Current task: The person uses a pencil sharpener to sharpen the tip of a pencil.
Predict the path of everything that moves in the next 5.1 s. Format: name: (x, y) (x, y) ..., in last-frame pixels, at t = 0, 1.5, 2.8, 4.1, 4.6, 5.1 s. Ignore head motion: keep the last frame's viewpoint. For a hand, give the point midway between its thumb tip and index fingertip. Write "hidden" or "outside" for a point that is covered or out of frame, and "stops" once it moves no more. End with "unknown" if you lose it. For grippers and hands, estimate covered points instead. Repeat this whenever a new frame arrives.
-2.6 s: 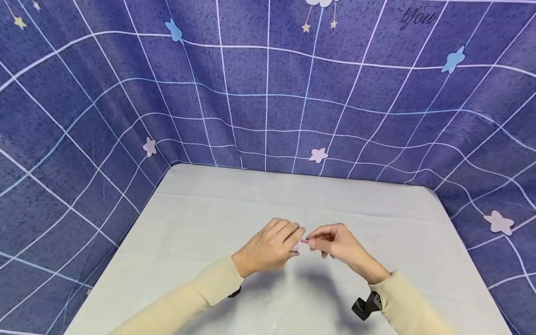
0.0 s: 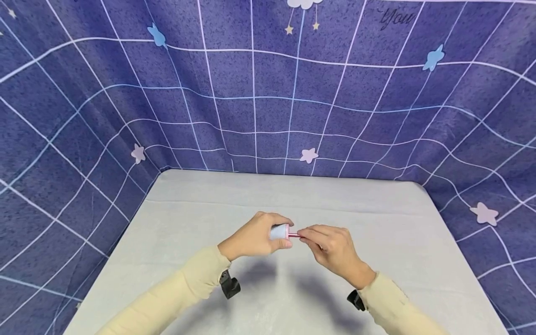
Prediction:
light blue and pink pencil sharpener: (280, 232) (275, 227) (281, 238) (284, 254) (273, 234) (273, 228)
red and white striped pencil: (300, 236) (297, 229) (303, 234) (302, 249) (296, 233) (294, 236)
left hand: (288, 236) (285, 231) (286, 234) (287, 249) (281, 232) (283, 233)
right hand: (294, 236) (294, 232) (293, 234) (293, 252) (287, 237) (290, 235)

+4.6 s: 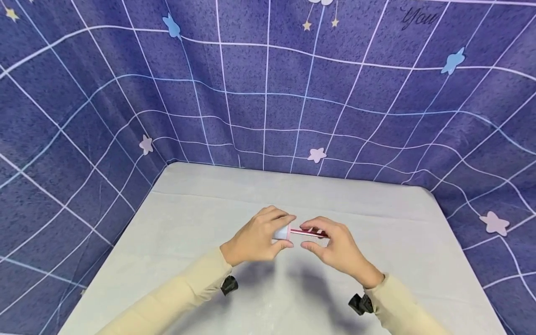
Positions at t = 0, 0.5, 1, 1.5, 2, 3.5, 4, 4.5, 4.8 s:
light blue and pink pencil sharpener: (281, 233) (281, 227) (284, 238) (292, 244) (283, 226) (288, 229) (281, 220) (289, 243) (286, 232)
right hand: (295, 237) (299, 234) (295, 240) (298, 239) (295, 228) (298, 229) (299, 224) (295, 240) (293, 232)

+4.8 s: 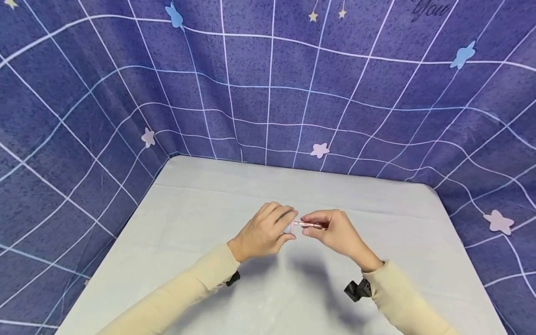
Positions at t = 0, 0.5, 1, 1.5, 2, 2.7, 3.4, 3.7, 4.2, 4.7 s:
light blue and pink pencil sharpener: (288, 228) (283, 223) (297, 238) (284, 219) (291, 234) (286, 223) (291, 235) (295, 235) (282, 226) (278, 216)
red and white striped pencil: (307, 224) (301, 228) (312, 234) (304, 223) (311, 233) (305, 223) (309, 231) (314, 231) (322, 231) (327, 225)
left hand: (291, 223) (289, 227) (299, 236) (292, 222) (300, 234) (293, 222) (293, 233) (296, 229) (284, 221) (279, 217)
right hand: (296, 228) (297, 228) (303, 235) (300, 224) (304, 231) (298, 226) (300, 232) (304, 232) (318, 236) (324, 230)

